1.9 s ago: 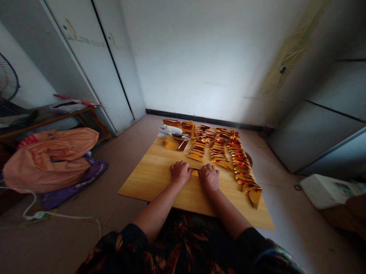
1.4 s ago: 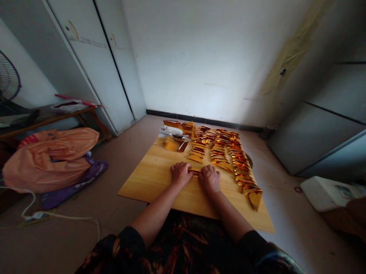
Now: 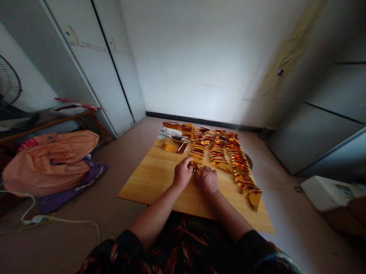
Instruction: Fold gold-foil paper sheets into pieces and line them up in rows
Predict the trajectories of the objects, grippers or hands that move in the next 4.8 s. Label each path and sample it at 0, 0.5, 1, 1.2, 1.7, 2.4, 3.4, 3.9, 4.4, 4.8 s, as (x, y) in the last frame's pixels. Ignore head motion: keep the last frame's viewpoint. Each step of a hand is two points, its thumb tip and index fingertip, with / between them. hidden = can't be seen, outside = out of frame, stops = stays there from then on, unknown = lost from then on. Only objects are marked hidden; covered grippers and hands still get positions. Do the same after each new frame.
left hand: (189, 166)/(194, 160) (194, 175)/(200, 169) (192, 175)/(195, 174) (189, 175)/(193, 173) (189, 173)/(193, 169) (188, 173)/(189, 173) (189, 172)/(187, 172) stops
right hand: (196, 172)/(199, 173) (207, 171)/(204, 168) (202, 175)/(200, 177) (200, 175)/(199, 176) (198, 173)/(199, 174) (198, 173)/(200, 173) (197, 172)/(199, 171) (203, 172)/(201, 171) stops

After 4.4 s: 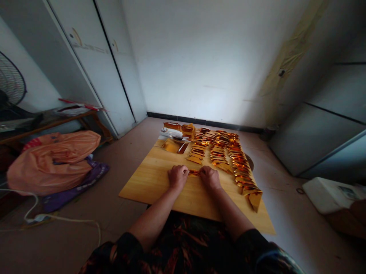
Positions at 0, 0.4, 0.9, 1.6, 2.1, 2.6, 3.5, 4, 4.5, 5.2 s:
gold-foil paper sheet: (194, 173) (194, 173) (194, 172) (193, 172) (194, 171) (195, 177) (197, 168) (201, 176) (200, 178) (196, 181)
left hand: (187, 171)/(187, 172) (188, 171)/(188, 170) (185, 173)/(187, 173) (184, 172)/(190, 168) (192, 170)/(195, 165) (193, 173)/(194, 169) (196, 169)/(196, 170) (198, 174)/(196, 169) (198, 168)/(197, 169) (194, 167)/(192, 166)
right hand: (202, 172)/(200, 173) (203, 172)/(200, 172) (202, 173)/(200, 173) (197, 175)/(196, 169) (196, 171)/(195, 170) (197, 171)/(198, 172) (199, 175)/(198, 168) (206, 179)/(200, 172) (206, 177)/(206, 177) (201, 176)/(202, 170)

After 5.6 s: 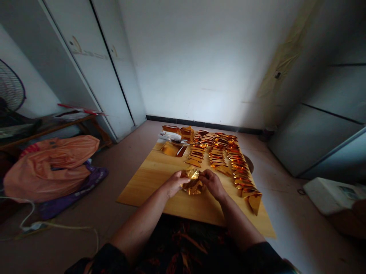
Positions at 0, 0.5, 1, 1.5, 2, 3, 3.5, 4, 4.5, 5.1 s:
left hand: (191, 182)/(190, 176) (187, 175)/(186, 167) (191, 178)/(194, 172) (191, 179)/(199, 165) (186, 179)/(186, 165) (185, 180)/(184, 182) (190, 181)/(191, 173) (190, 180)/(191, 173) (195, 183)/(194, 174) (183, 196)/(190, 187)
right hand: (199, 178)/(202, 179) (201, 187)/(201, 179) (203, 180)/(202, 179) (195, 178)/(190, 179) (188, 183)/(188, 177) (192, 183)/(194, 173) (196, 182)/(197, 173) (196, 182)/(199, 173) (197, 182)/(198, 173) (194, 184)/(196, 173)

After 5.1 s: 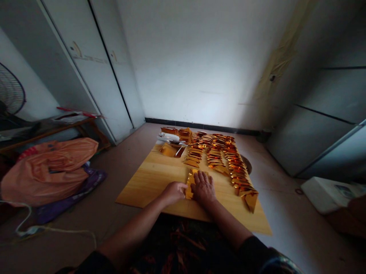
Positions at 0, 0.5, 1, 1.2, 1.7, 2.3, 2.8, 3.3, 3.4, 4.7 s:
gold-foil paper sheet: (190, 185) (192, 180) (189, 186) (189, 185) (192, 180) (190, 178) (188, 180) stops
left hand: (182, 196)/(189, 187) (187, 182)/(192, 183) (190, 171)/(194, 171) (188, 170)/(193, 166) (198, 199)/(196, 189) (189, 186)/(189, 189) (182, 181)/(184, 169) (179, 183)/(184, 170) (180, 182)/(185, 169) (186, 187)/(188, 181)
right hand: (193, 184)/(194, 174) (194, 177)/(193, 172) (197, 178)/(197, 169) (198, 177)/(196, 173) (203, 184)/(205, 172) (199, 182)/(199, 181) (193, 176)/(194, 177) (195, 175)/(194, 178) (195, 175)/(195, 178) (197, 176)/(198, 175)

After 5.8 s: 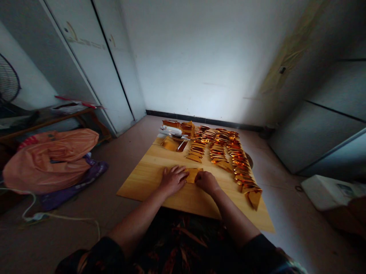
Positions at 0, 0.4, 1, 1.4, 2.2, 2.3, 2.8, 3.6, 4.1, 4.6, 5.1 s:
left hand: (185, 181)/(190, 174) (186, 180)/(190, 174) (185, 180)/(190, 174) (185, 180)/(189, 174) (185, 179)/(189, 175) (185, 180)/(189, 175) (184, 180)/(190, 174) (188, 190)/(189, 176) (186, 178)/(188, 180) (183, 172)/(186, 168) (183, 173)/(186, 167)
right hand: (199, 181)/(195, 182) (189, 178)/(195, 176) (203, 181)/(204, 180) (199, 183)/(197, 181) (195, 180)/(194, 179) (192, 181)/(194, 179) (200, 181)/(197, 178) (198, 182)/(198, 182) (196, 177)/(198, 180) (199, 170)/(198, 172) (199, 170)/(199, 172)

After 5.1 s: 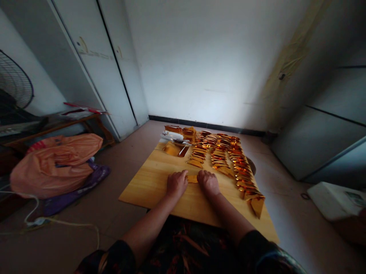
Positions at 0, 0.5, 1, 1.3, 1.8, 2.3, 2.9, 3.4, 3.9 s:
left hand: (184, 178)/(187, 172) (187, 179)/(189, 181) (186, 179)/(188, 181) (186, 180)/(189, 179) (185, 181)/(189, 178) (185, 181)/(189, 178) (185, 180)/(190, 180) (189, 183)/(189, 180) (188, 182)/(190, 176)
right hand: (200, 175)/(201, 177) (202, 176)/(201, 175) (197, 180)/(192, 180) (199, 178)/(197, 179) (188, 180)/(196, 175) (195, 183)/(197, 178) (206, 179)/(202, 176) (198, 183)/(197, 183) (202, 182)/(199, 178)

